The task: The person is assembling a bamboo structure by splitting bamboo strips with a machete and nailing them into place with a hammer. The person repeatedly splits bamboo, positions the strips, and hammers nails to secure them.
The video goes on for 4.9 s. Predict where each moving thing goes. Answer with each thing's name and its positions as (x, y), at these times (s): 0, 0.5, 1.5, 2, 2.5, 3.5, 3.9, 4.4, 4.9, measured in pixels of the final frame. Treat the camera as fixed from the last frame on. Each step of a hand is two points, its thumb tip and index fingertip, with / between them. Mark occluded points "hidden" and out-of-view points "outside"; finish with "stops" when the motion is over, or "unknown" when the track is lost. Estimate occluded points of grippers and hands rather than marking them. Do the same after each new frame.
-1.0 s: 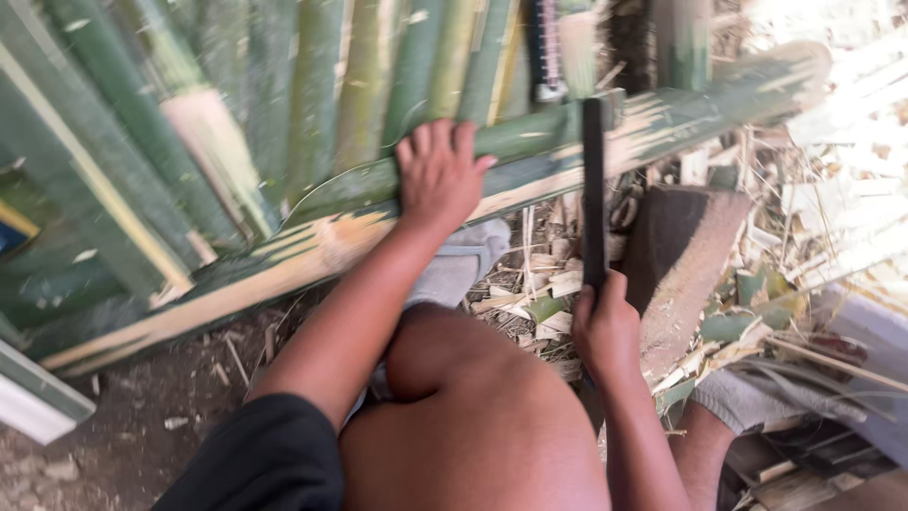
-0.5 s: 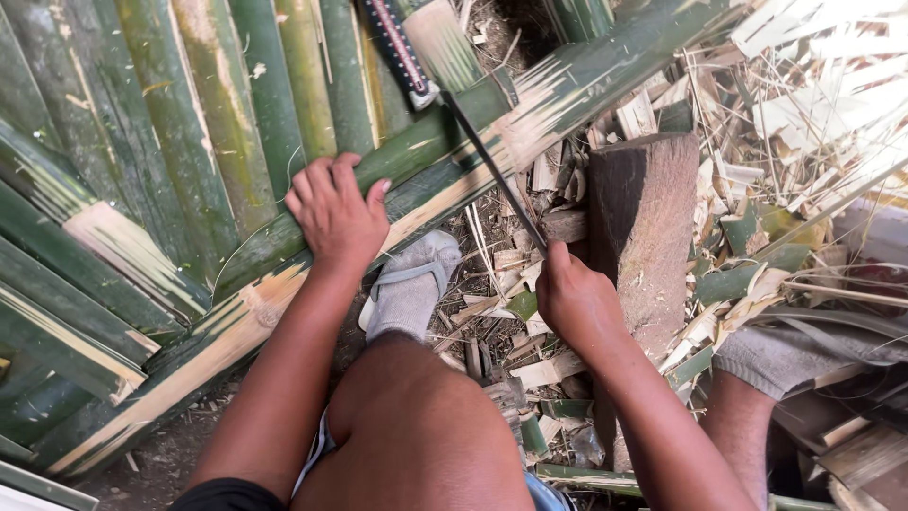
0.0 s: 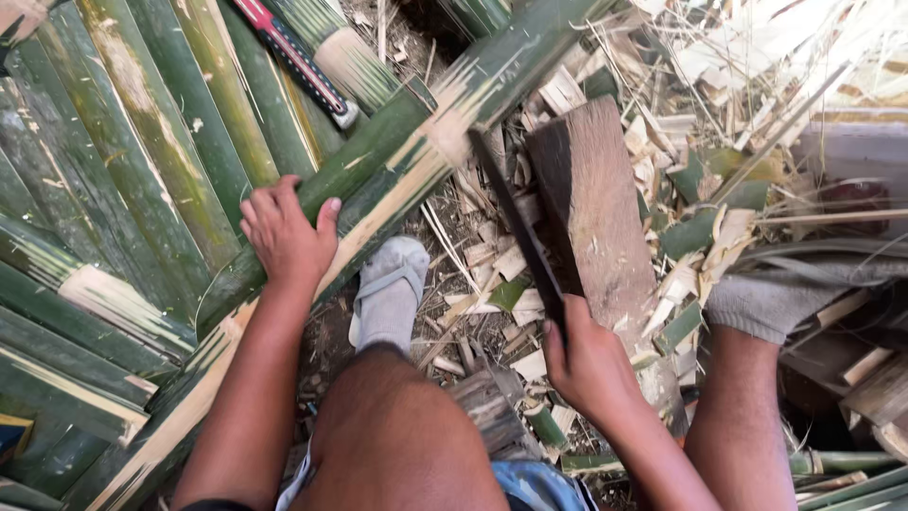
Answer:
machete with blue handle: (522, 236) (571, 235) (587, 222) (643, 204) (567, 204) (581, 253) (619, 283) (763, 312) (674, 237)
green bamboo strip with pointed end: (321, 192) (437, 258) (474, 270) (512, 237) (482, 235) (404, 170) (419, 185) (401, 140) (396, 147)
left hand: (335, 203)/(295, 178) (443, 263)/(423, 247) (444, 304)/(446, 273) (427, 278)/(440, 249) (444, 269)/(448, 254) (449, 209)/(443, 197) (460, 223)/(458, 221) (438, 178)/(433, 162) (433, 187)/(427, 164)
right hand: (552, 324)/(564, 299) (547, 333)/(562, 312) (531, 306)/(553, 297) (539, 301)/(560, 293) (521, 281)/(539, 283) (555, 348)/(573, 336) (562, 352)/(575, 337) (611, 374)/(616, 344) (580, 334)/(583, 313)

